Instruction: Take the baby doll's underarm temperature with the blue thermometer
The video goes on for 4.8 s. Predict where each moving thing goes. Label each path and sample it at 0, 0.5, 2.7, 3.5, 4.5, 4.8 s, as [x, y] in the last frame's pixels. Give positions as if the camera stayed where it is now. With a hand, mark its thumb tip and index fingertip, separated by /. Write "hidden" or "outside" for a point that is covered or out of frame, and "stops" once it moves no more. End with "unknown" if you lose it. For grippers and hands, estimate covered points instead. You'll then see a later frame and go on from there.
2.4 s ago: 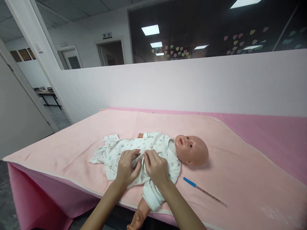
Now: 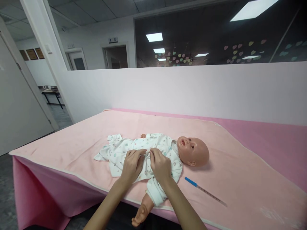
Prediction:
thermometer with blue tip: [205, 191] [205, 191] [207, 180] [182, 161] [204, 159] [197, 178]
left hand: [142, 157]/[147, 153] [133, 155]/[137, 153] [149, 178]/[151, 168] [135, 151]/[137, 148] [138, 151]/[139, 149] [153, 136]/[155, 137]
right hand: [152, 152]/[150, 152] [152, 152]/[149, 153] [220, 169]/[230, 189] [187, 149]/[194, 166] [194, 148]/[205, 166] [209, 163]/[216, 181]

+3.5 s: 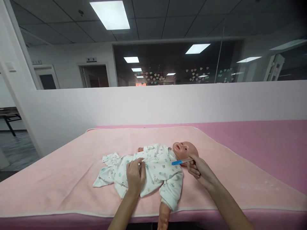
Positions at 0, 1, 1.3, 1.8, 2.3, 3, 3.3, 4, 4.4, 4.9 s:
thermometer with blue tip: [185, 161] [201, 153] [198, 172] [196, 179] [198, 180] stops
left hand: [143, 164]/[144, 161] [145, 164]/[145, 162] [156, 147]/[157, 147] [168, 157]/[170, 157] [164, 154]/[164, 152] [167, 156]/[167, 154] [162, 161]/[165, 158] [159, 161]/[160, 159] [159, 161]/[159, 159] [155, 164]/[157, 161]
right hand: [186, 151]/[193, 163] [192, 148]/[202, 160] [202, 159]/[210, 171] [202, 169]/[206, 177] [168, 154]/[161, 152] [170, 155]/[167, 155] [172, 154]/[168, 151] [164, 162]/[158, 157] [163, 161]/[159, 158] [164, 160]/[163, 160]

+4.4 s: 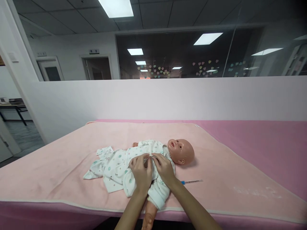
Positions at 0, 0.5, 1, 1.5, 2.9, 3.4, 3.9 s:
left hand: [149, 158]/[150, 156] [145, 162]/[147, 159] [140, 165]/[144, 164] [141, 165]/[142, 163] [140, 167]/[144, 165] [139, 168]/[143, 166] [131, 170]/[137, 162]
right hand: [154, 158]/[150, 156] [156, 158]/[154, 157] [149, 165]/[144, 158] [145, 167]/[143, 165] [145, 167]/[146, 169] [148, 165]/[144, 163] [179, 167]/[175, 163]

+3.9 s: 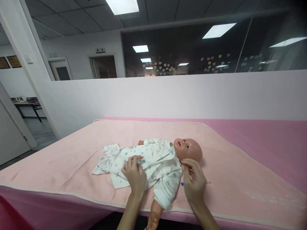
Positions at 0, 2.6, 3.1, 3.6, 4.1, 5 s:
right hand: [186, 167]/[181, 163] [162, 139]/[161, 139] [161, 141]/[160, 139] [181, 143]/[178, 147] [192, 136]/[191, 141] [195, 137]/[187, 139]

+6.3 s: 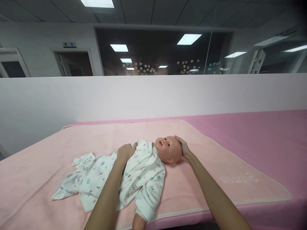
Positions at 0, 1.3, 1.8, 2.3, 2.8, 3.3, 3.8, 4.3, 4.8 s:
thermometer with blue tip: hidden hidden hidden [148, 138] [163, 153] [185, 174] stops
left hand: [137, 143]/[133, 151] [155, 156]/[155, 150] [138, 138]/[140, 142] [136, 138]/[140, 139] [154, 155]/[153, 155] [151, 149]/[153, 149] [150, 151]/[153, 150] stops
right hand: [174, 136]/[169, 139] [174, 139]/[174, 140] [164, 137]/[161, 138] [153, 136]/[153, 139] [176, 153]/[173, 153] [179, 170]/[175, 160] [155, 162]/[149, 153] [154, 154]/[151, 148] [153, 155]/[149, 149]

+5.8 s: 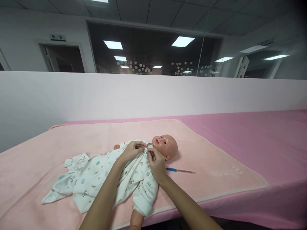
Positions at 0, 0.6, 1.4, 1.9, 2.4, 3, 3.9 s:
left hand: [145, 149]/[148, 147] [145, 149]/[147, 147] [145, 153]/[149, 149] [143, 154]/[149, 149] [145, 153]/[149, 149] [140, 162]/[141, 151] [135, 163]/[138, 155]
right hand: [150, 152]/[147, 152] [149, 153]/[145, 151] [151, 152]/[147, 150] [149, 153]/[148, 147] [151, 151]/[147, 148] [146, 155]/[140, 149] [141, 158]/[137, 158]

